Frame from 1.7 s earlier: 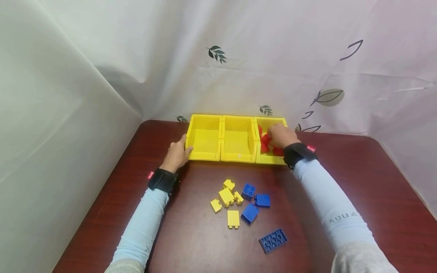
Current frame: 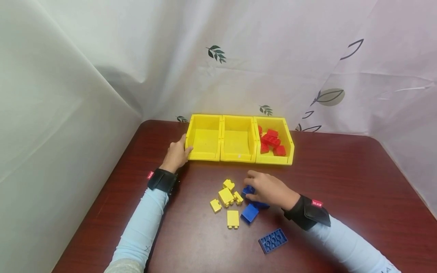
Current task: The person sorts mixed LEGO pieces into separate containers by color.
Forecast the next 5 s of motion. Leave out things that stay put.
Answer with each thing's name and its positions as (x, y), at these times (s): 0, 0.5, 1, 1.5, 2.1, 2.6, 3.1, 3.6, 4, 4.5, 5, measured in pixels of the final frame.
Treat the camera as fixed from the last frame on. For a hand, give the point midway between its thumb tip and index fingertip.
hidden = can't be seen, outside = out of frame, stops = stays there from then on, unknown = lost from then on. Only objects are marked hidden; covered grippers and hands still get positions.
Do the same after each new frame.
blue square brick: (248, 191) (245, 166) (232, 138) (231, 141) stops
long dark blue plate: (272, 240) (272, 240) (272, 240) (272, 240) (272, 240) (272, 240) (272, 240) (272, 240) (273, 235) (271, 199) (249, 139)
right hand: (247, 196) (242, 168) (231, 138) (232, 139) (229, 143) (231, 143) (253, 181) (271, 233) (272, 239) (271, 201) (248, 141)

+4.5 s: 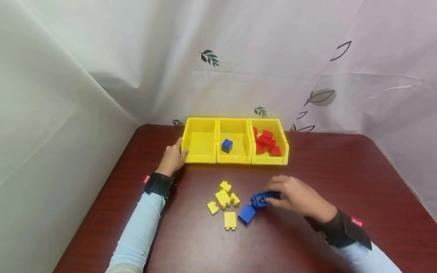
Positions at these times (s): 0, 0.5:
long dark blue plate: (266, 199) (243, 141)
right hand: (266, 201) (242, 142)

